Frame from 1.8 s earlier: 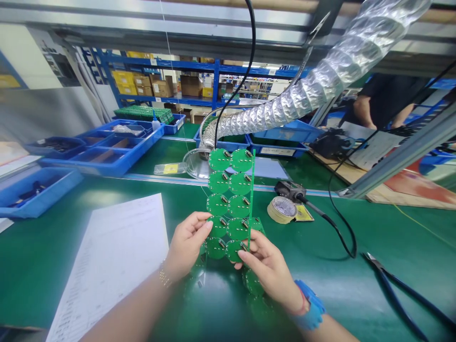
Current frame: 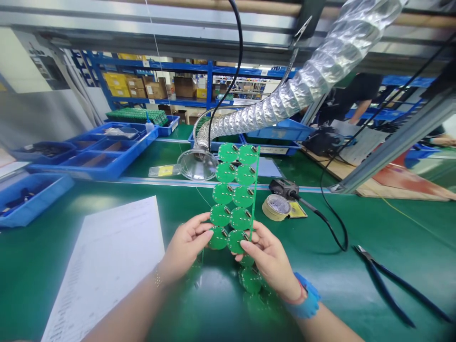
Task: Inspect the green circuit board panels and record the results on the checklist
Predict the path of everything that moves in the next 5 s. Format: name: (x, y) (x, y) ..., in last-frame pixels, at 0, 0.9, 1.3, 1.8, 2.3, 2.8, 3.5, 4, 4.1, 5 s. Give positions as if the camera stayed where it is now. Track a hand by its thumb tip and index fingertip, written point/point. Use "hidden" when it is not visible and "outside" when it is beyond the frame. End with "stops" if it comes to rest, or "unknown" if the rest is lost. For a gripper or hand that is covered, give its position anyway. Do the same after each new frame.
green circuit board panel: (234, 197) (237, 194) (238, 194) (238, 193) (238, 193) (246, 198) (243, 199) stops
left hand: (214, 230)/(216, 212) (217, 237)/(218, 210) (217, 236)/(215, 210) (217, 236)/(215, 210) (217, 237)/(214, 211) (219, 242)/(221, 219) (225, 242)/(223, 221) (222, 237)/(220, 218) stops
right hand: (242, 241)/(238, 223) (246, 244)/(242, 218) (247, 247)/(242, 219) (246, 247)/(242, 219) (247, 244)/(243, 219) (248, 232)/(246, 224) (251, 234)/(251, 232) (252, 238)/(249, 231) stops

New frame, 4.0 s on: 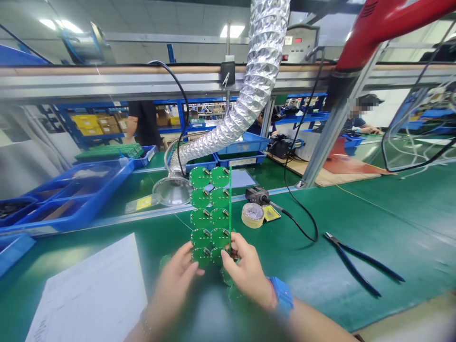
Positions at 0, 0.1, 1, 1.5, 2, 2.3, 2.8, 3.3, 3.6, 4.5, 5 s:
green circuit board panel: (211, 217) (211, 217) (211, 217) (211, 217) (210, 217) (208, 214) (210, 214) (232, 217) (249, 265) (242, 265) (237, 253)
left hand: (196, 260)/(195, 240) (196, 260)/(196, 240) (196, 260)/(196, 241) (197, 260)/(196, 240) (197, 263)/(197, 240) (195, 261)/(195, 239) (195, 262)/(196, 238) (194, 261)/(199, 248) (169, 240)/(176, 254) (164, 250)/(166, 245) (150, 288)/(151, 275)
right hand: (224, 252)/(220, 246) (224, 252)/(220, 247) (224, 252)/(219, 245) (223, 252)/(219, 246) (221, 248)/(218, 242) (228, 235)/(215, 237) (229, 232)/(220, 227) (244, 227)/(240, 222) (254, 263)/(250, 261) (249, 269)/(248, 267) (205, 316)/(202, 297)

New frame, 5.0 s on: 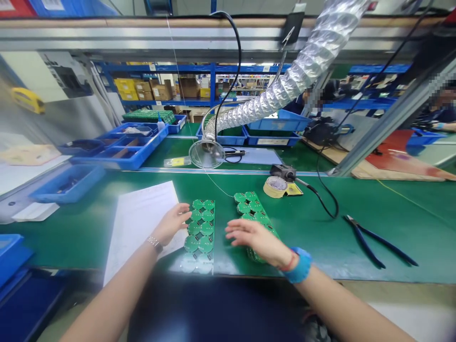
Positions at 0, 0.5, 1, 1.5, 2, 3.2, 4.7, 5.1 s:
green circuit board panel: (199, 231) (200, 234) (227, 197) (226, 202) (222, 202) (220, 206) (217, 209) (220, 205)
left hand: (192, 212)/(191, 207) (200, 216)/(202, 214) (212, 183)/(216, 177) (214, 191)/(210, 194) (211, 186)/(211, 183) (196, 179)/(200, 179) (205, 186)/(201, 178) (210, 186)/(205, 173)
right hand: (234, 233)/(230, 225) (219, 238)/(216, 226) (240, 201)/(252, 209) (236, 209)/(247, 218) (235, 213)/(247, 220) (233, 216)/(245, 222) (232, 217)/(238, 226) (234, 212)/(238, 221)

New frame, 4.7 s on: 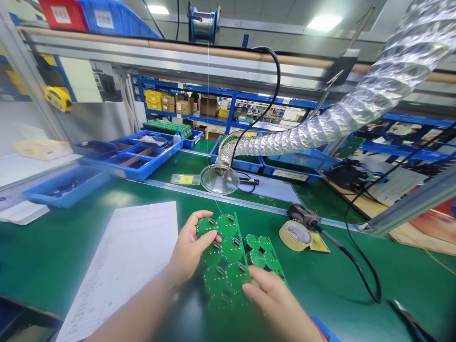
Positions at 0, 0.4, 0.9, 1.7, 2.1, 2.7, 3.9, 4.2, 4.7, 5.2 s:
green circuit board panel: (224, 261) (230, 256) (228, 258) (231, 257) (239, 254) (241, 258) (243, 259) (236, 247) (237, 245) (239, 244)
left hand: (214, 229)/(211, 215) (221, 233)/(217, 211) (228, 239)/(224, 228) (229, 238)/(226, 219) (238, 252)/(239, 237) (239, 255)/(241, 242) (240, 257)/(241, 245) (233, 245)/(235, 232) (232, 246)/(235, 230) (226, 236)/(226, 224)
right hand: (243, 283)/(250, 297) (247, 277)/(251, 290) (246, 278)/(246, 291) (247, 274)/(246, 283) (256, 263)/(243, 260) (259, 255)/(252, 268) (254, 264)/(251, 263) (250, 270)/(245, 267) (252, 269)/(243, 261) (254, 266)/(248, 260)

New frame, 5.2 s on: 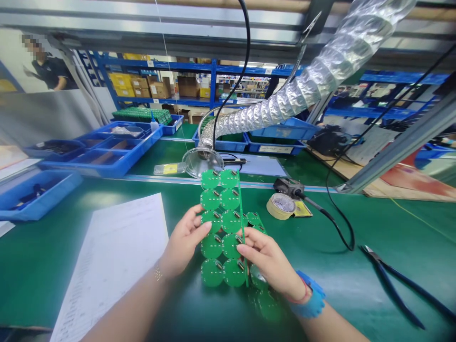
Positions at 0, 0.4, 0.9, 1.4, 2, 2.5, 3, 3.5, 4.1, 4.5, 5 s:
green circuit board panel: (222, 225) (237, 210) (238, 209) (231, 214) (249, 202) (246, 204) (245, 201) (245, 198) (240, 205) (235, 201) (233, 200)
left hand: (208, 220)/(208, 208) (209, 221)/(216, 216) (217, 233)/(222, 214) (223, 235)/(220, 227) (225, 240)/(226, 223) (225, 240)/(224, 232) (201, 218)/(202, 220) (229, 241)/(226, 230) (229, 241)/(230, 233) (229, 244)/(226, 227) (229, 243)/(224, 229)
right hand: (238, 244)/(233, 239) (249, 234)/(245, 226) (249, 234)/(245, 224) (241, 239)/(236, 231) (257, 228)/(254, 217) (252, 229)/(249, 220) unknown

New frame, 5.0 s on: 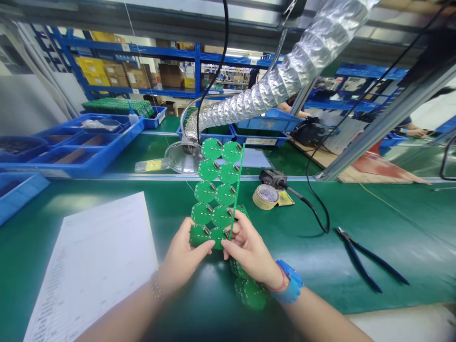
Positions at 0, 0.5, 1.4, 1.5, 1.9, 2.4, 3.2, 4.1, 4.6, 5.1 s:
green circuit board panel: (217, 194) (217, 193) (218, 194) (219, 195) (218, 210) (197, 228) (200, 228) (206, 225) (216, 196) (266, 241)
left hand: (214, 238)/(209, 225) (211, 234)/(209, 223) (210, 235)/(208, 224) (211, 237)/(210, 225) (202, 225)/(191, 202) (203, 227)/(195, 211) (181, 215)/(175, 203) (161, 205)/(168, 220) unknown
right hand: (222, 241)/(223, 209) (227, 236)/(223, 211) (227, 237)/(224, 212) (230, 235)/(227, 212) (233, 230)/(226, 219) (216, 248)/(209, 241) (218, 244)/(210, 235) (223, 246)/(216, 236) (238, 252)/(231, 224) (296, 260)/(285, 239)

